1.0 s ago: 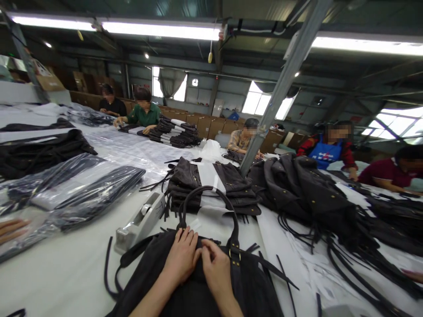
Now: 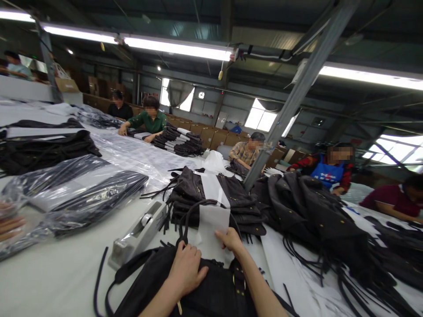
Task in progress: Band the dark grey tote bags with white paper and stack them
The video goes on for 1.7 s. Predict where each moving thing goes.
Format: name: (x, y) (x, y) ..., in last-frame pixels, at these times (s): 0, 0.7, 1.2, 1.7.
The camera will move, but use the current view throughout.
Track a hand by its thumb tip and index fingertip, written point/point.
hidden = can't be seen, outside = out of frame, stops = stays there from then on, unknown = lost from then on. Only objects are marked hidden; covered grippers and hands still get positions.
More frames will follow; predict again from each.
white paper strip: (213, 231) (214, 224) (216, 218) (227, 267)
right hand: (215, 230)/(218, 235) (220, 214)/(222, 220) (222, 205)/(223, 212) (234, 272)/(224, 263)

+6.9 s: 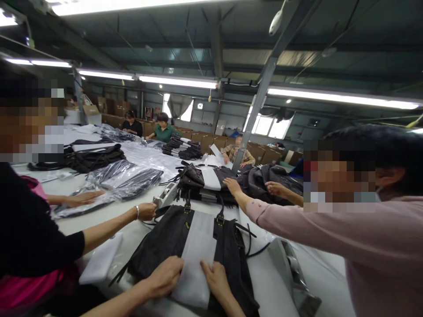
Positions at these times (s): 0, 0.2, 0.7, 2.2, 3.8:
left hand: (183, 270)/(189, 270) (188, 259)/(186, 247) (188, 257)/(190, 239) (205, 291)/(197, 264) (206, 286)/(199, 261)
right hand: (201, 255)/(204, 269) (202, 257)/(202, 266) (205, 254)/(206, 241) (316, 288)/(317, 302) (289, 281)/(287, 285)

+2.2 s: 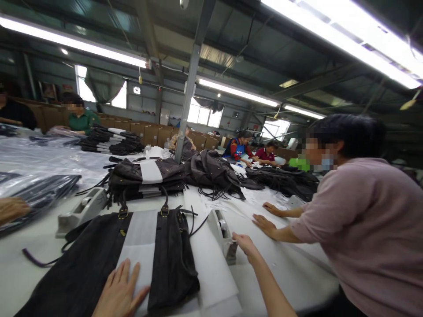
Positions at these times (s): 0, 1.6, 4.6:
right hand: (234, 231)/(235, 240) (216, 237)/(216, 240) (240, 255)/(247, 269)

